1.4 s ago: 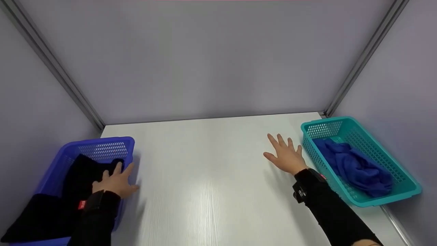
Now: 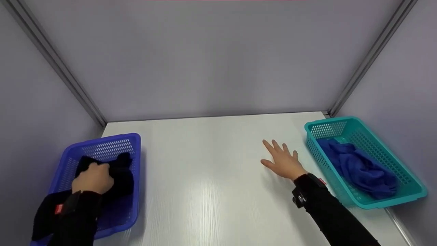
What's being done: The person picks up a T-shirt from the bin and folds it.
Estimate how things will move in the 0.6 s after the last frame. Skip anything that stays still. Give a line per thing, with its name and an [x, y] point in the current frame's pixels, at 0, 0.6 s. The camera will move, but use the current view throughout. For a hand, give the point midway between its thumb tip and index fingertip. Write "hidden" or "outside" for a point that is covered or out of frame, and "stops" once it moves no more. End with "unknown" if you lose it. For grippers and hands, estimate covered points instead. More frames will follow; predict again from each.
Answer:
black T-shirt: [89, 190] [135, 120]
left hand: [106, 174] [116, 94]
right hand: [262, 151] [251, 152]

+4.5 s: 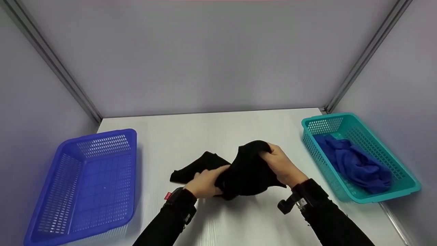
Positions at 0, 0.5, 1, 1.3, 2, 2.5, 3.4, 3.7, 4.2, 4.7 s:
black T-shirt: [240, 172] [239, 166] [242, 161] [239, 171] [239, 179] [244, 179] [239, 192] stops
left hand: [225, 182] [203, 157] [190, 136] [213, 144] [222, 161] [193, 178] [192, 168] [194, 169] [192, 173] [194, 168]
right hand: [252, 150] [270, 139] [287, 141] [268, 156] [247, 158] [264, 149] [285, 158] [282, 158] [274, 156] [269, 160]

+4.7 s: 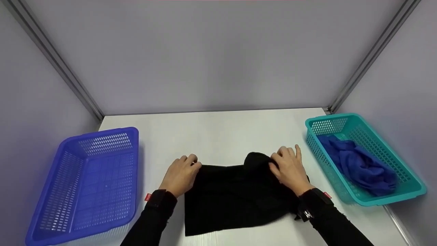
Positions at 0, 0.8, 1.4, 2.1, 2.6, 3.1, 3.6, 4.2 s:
black T-shirt: [239, 194] [235, 172] [235, 163] [235, 161] [230, 158] stops
left hand: [196, 168] [177, 131] [191, 158] [184, 194] [178, 184] [182, 196] [173, 192] [174, 192]
right hand: [272, 161] [294, 133] [275, 150] [273, 190] [293, 175] [297, 160] [293, 169] [294, 169]

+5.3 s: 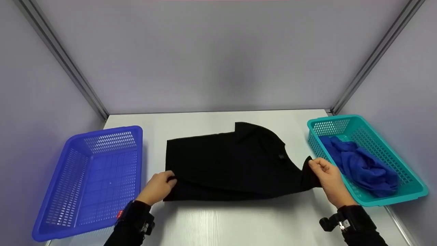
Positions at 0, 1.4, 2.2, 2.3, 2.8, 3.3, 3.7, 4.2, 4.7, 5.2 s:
black T-shirt: [236, 166] [233, 166] [231, 166] [232, 166] [232, 170] [231, 176] [231, 184] [230, 189] stops
left hand: [174, 181] [169, 177] [187, 188] [188, 189] [187, 187] [188, 182] [187, 183] stops
right hand: [308, 165] [292, 151] [276, 175] [274, 172] [271, 169] [267, 172] [268, 168] [267, 176] [266, 172] [260, 178]

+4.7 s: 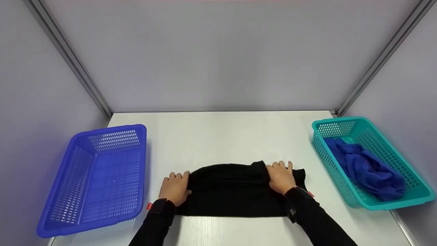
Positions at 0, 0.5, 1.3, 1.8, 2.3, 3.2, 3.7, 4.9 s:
black T-shirt: [234, 190] [233, 190] [232, 195] [233, 188] [235, 179] [235, 190] stops
left hand: [188, 183] [188, 184] [188, 187] [180, 172] [169, 154] [170, 178] [173, 184] [182, 188]
right hand: [270, 173] [263, 179] [256, 178] [271, 151] [288, 129] [298, 184] [289, 186] [266, 195]

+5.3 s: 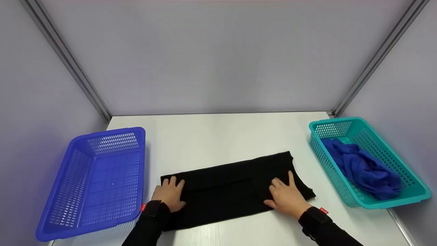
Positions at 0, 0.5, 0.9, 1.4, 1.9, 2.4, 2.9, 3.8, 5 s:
black T-shirt: [234, 190] [234, 175] [226, 174] [232, 170] [228, 155] [230, 154] [231, 155] [230, 153] [235, 169]
left hand: [183, 193] [199, 197] [218, 204] [226, 202] [219, 188] [211, 187] [213, 195] [216, 183] [219, 174]
right hand: [269, 195] [254, 170] [235, 177] [239, 173] [229, 191] [240, 190] [242, 192] [256, 181] [255, 169]

